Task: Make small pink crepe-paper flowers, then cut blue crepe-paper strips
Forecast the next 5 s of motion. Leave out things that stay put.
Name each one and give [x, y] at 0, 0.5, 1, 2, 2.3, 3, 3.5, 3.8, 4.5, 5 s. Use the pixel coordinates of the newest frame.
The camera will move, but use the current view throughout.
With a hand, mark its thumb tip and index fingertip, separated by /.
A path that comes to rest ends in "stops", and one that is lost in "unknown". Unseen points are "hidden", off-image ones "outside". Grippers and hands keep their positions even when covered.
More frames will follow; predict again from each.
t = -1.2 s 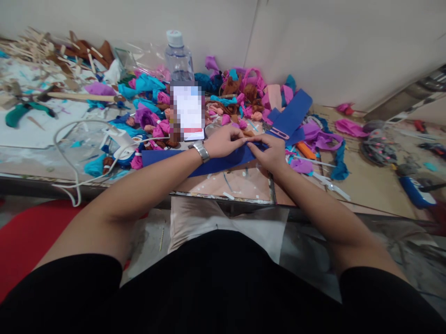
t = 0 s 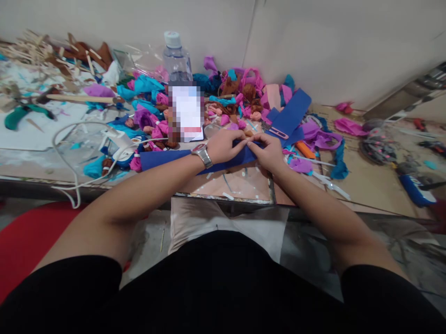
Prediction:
left hand: [248, 141]/[245, 144] [246, 141]/[245, 143] [245, 141]/[243, 143] [243, 140]/[241, 145] [245, 142]/[242, 148] [235, 142]/[244, 145] [240, 144]/[243, 148] [244, 148]/[245, 147] [246, 143]/[237, 151] [243, 146]/[238, 151]

